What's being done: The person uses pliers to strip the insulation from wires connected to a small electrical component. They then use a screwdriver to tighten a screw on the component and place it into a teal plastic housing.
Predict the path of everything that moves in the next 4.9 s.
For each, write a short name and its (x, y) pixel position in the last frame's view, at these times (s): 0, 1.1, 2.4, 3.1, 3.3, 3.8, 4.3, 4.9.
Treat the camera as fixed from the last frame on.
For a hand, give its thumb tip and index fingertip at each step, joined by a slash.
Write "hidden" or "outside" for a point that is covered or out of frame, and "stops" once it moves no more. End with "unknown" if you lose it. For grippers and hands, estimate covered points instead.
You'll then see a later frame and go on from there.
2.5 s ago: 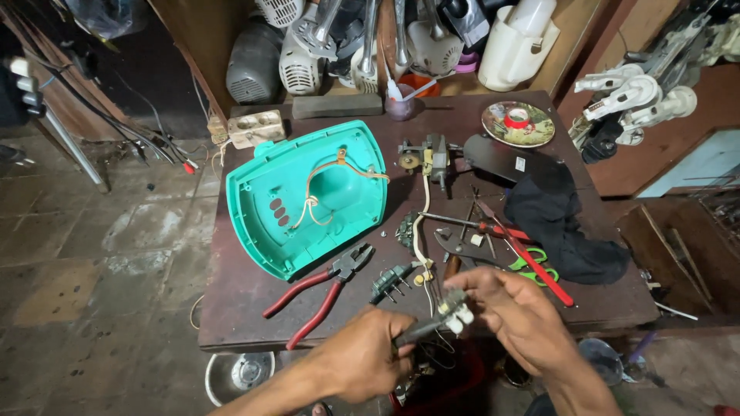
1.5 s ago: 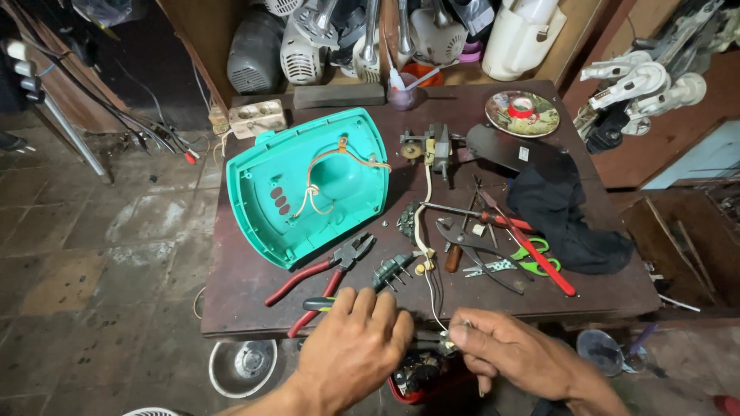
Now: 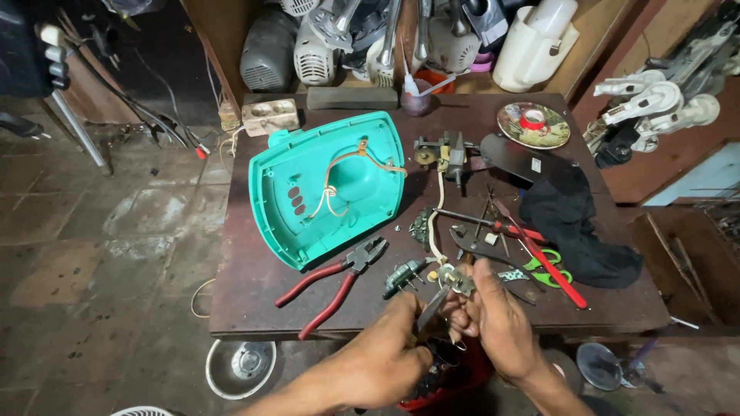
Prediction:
metal push-button switch: (456, 280) (450, 297) (451, 311) (453, 301) (453, 304) (452, 291) (452, 271) (458, 278)
white switch button cap: hidden (445, 290) (446, 300) (446, 291) (445, 293) (455, 286) (466, 279) (469, 287)
left hand: (422, 353)/(425, 334) (432, 338)/(411, 358) (426, 341)/(405, 333) (403, 313)/(392, 312) (400, 312)/(388, 315) (433, 333)/(412, 356) (414, 363)/(434, 338) (410, 367)/(411, 343)
right hand: (482, 263)/(442, 289) (456, 287)/(473, 325) (457, 287)/(471, 325) (454, 278)/(465, 315) (448, 280)/(467, 319) (450, 313)/(434, 310) (459, 292)/(467, 290) (460, 303)/(473, 299)

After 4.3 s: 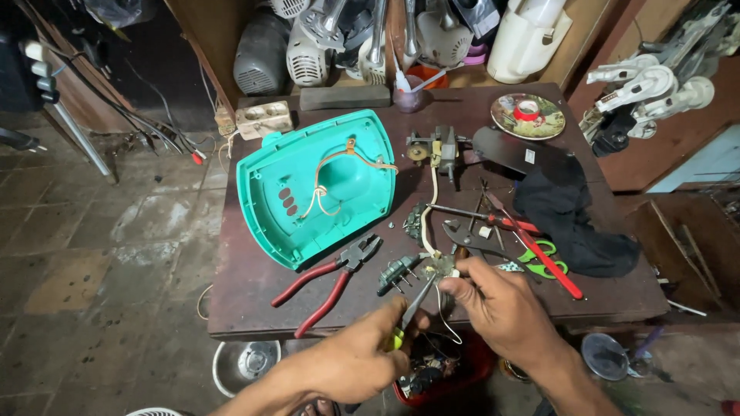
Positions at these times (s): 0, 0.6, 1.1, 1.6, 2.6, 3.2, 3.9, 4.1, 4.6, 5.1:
green-handled needle-nose pliers: (405, 321) (409, 318) (412, 322) (405, 326) (415, 334) (383, 276) (413, 287) (418, 290) (426, 293) (426, 296)
metal push-button switch: (441, 267) (446, 273) (438, 282) (428, 295) (455, 285) (401, 221) (432, 241) (434, 242) (446, 244) (447, 245)
dark metal cutting pliers: (462, 237) (462, 237) (462, 237) (462, 237) (462, 237) (468, 237) (461, 241) (462, 244) (471, 251) (472, 258)
white switch button cap: (454, 274) (457, 282) (447, 293) (435, 303) (468, 295) (404, 221) (434, 238) (438, 240) (448, 242) (452, 243)
left hand: (403, 359)/(423, 334) (400, 363)/(401, 339) (402, 365)/(401, 349) (398, 356)/(411, 342) (442, 350)/(425, 361) (407, 312)/(395, 308) (437, 319)/(426, 325) (441, 319)/(432, 322) (449, 320)/(441, 320) (452, 319)/(433, 323)
right hand: (447, 288)/(457, 286) (448, 299)/(461, 294) (438, 306)/(461, 312) (433, 309)/(435, 296) (461, 313)/(470, 283) (488, 270)/(493, 236) (504, 266)/(488, 212) (498, 257)/(496, 211) (480, 282)/(492, 228) (492, 276)/(487, 257)

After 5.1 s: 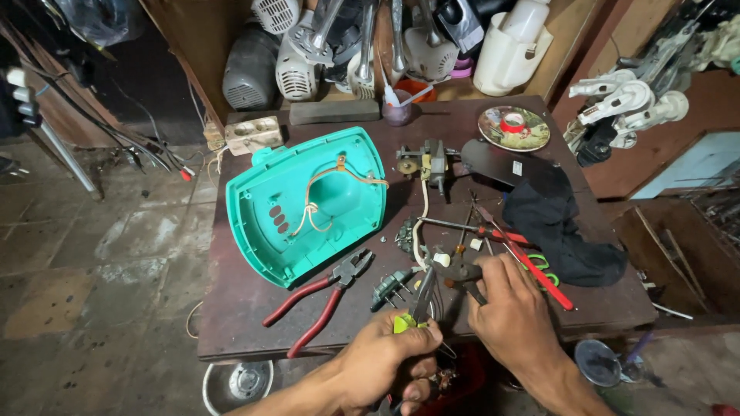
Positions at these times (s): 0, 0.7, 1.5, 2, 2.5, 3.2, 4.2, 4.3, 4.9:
green-handled needle-nose pliers: (417, 313) (417, 309) (415, 303) (414, 308) (425, 297) (402, 298) (424, 307) (425, 304) (426, 315)
metal push-button switch: (437, 261) (416, 246) (414, 242) (424, 247) (412, 237) (406, 245) (441, 261) (443, 256) (450, 248)
dark metal cutting pliers: (462, 272) (456, 260) (444, 250) (453, 259) (445, 248) (464, 245) (476, 244) (477, 242) (504, 238)
white switch button cap: hidden (431, 249) (425, 240) (434, 250) (425, 236) (442, 228) hidden hidden (437, 264)
white switch button cap: (442, 259) hidden hidden hidden hidden (418, 250) (451, 261) (453, 256) (462, 254)
left hand: (444, 336)/(425, 340) (449, 323)/(432, 334) (445, 320)/(430, 324) (445, 334)/(421, 337) (456, 314)/(445, 327) (430, 317)/(414, 326) (446, 337)/(437, 336) (438, 344)/(447, 331) (432, 363)/(447, 341)
right hand: (482, 289)/(477, 271) (478, 284)/(464, 257) (453, 274)/(448, 258) (445, 273)/(446, 266) (463, 263)/(463, 242) (478, 268)/(476, 252) (453, 272)/(451, 263) (455, 266)/(453, 277) (463, 267)/(465, 247)

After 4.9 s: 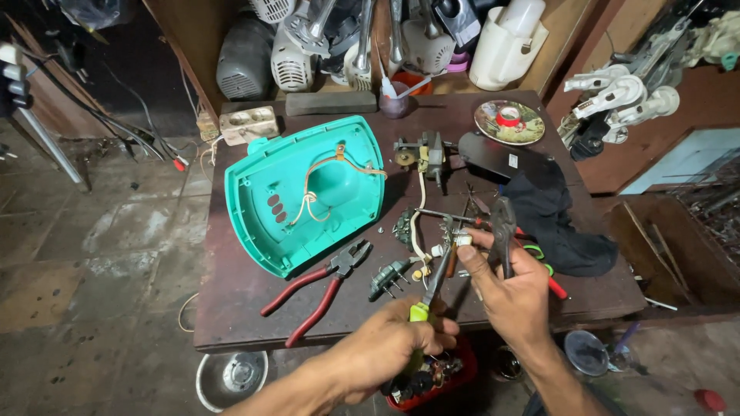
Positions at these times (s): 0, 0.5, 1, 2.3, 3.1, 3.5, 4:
metal push-button switch: (450, 235) (442, 249) (438, 252) (430, 246) (431, 236) (421, 232) (416, 236)
dark metal cutting pliers: (503, 225) (490, 237) (483, 241) (461, 259) (459, 251) (447, 248) (439, 251)
white switch button cap: (462, 240) (453, 252) (450, 253) (444, 247) (446, 238) (439, 233) (429, 239)
left hand: (432, 347)/(446, 326) (436, 340)/(447, 318) (441, 330)/(446, 327) (453, 311)/(432, 331) (466, 307)/(448, 317) (459, 308)/(430, 317) (459, 300)/(441, 322)
right hand: (464, 253)/(464, 234) (457, 263)/(458, 244) (452, 266)/(454, 247) (467, 276)/(473, 247) (462, 262)/(467, 242) (445, 260)/(449, 262) (447, 264)/(442, 249)

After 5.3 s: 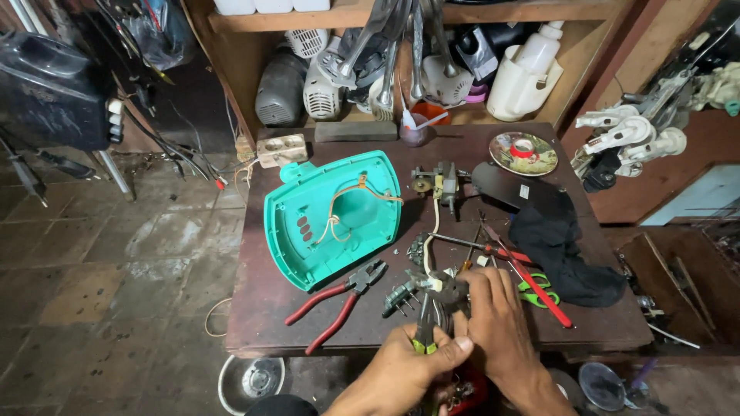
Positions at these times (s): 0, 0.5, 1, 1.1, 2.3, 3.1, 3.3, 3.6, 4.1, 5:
green-handled needle-nose pliers: (424, 332) (427, 331) (429, 332) (429, 332) (433, 328) (426, 328) (417, 323) (405, 328) (408, 330) (384, 324)
metal push-button switch: (423, 282) (426, 282) (428, 283) (428, 283) (420, 277) (411, 282) (399, 279) (394, 282) (399, 282) (372, 277)
dark metal cutting pliers: (453, 292) (455, 291) (456, 292) (456, 292) (450, 289) (441, 292) (431, 282) (459, 270) (472, 273) (506, 274)
white switch button cap: (436, 284) (438, 278) (444, 278) (444, 277) (439, 269) (413, 269) (391, 262) (425, 247) (459, 250) (459, 250)
left hand: (471, 344)/(443, 357) (470, 338)/(446, 355) (472, 336)/(444, 355) (473, 336)/(446, 355) (489, 359)/(452, 351) (481, 352)/(445, 351) (470, 337)/(437, 337) (459, 346)/(424, 347) (461, 351)/(429, 346) (431, 342)/(406, 338)
right hand: (464, 315)/(461, 280) (462, 309)/(461, 274) (464, 314)/(461, 276) (463, 313)/(462, 280) (472, 294)/(468, 287) (461, 309)/(458, 294) (457, 296)/(455, 286) (476, 291)/(461, 267) (475, 305)/(454, 299) (496, 291)/(512, 277)

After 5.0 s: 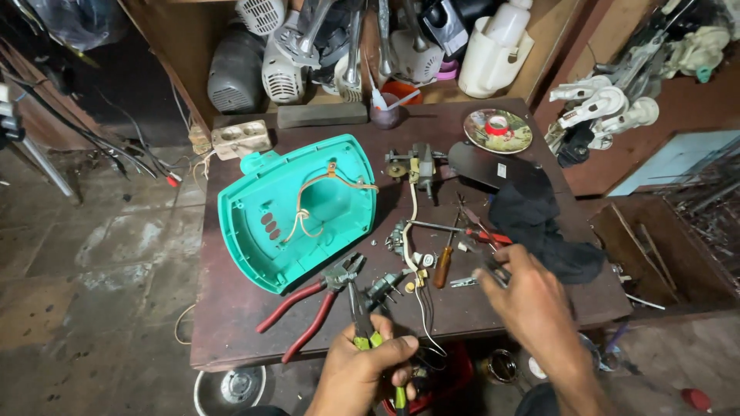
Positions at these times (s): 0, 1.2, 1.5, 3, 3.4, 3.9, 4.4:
green-handled needle-nose pliers: (364, 327) (361, 337) (329, 328) (340, 339) (337, 338) (339, 342) (344, 344)
metal push-button switch: (347, 276) (347, 285) (311, 278) (322, 284) (320, 286) (322, 287) (329, 290)
dark metal cutting pliers: (488, 260) (453, 248) stops
white switch button cap: (462, 246) (422, 268) hidden (426, 258) stops
yellowed button cap: (420, 282) (420, 282) hidden hidden (477, 280) hidden hidden
left hand: (416, 341)/(388, 340) (408, 354)/(387, 348) (376, 338)/(355, 338) (387, 344)/(370, 352) (386, 347)/(365, 351) (388, 351)/(370, 355) (394, 357)/(372, 359)
right hand: (479, 279)/(494, 263) (436, 277)/(428, 261) (418, 286)/(410, 275) (428, 268)/(433, 253) (473, 256)/(474, 260) (414, 343)/(414, 336) (438, 275)/(426, 264)

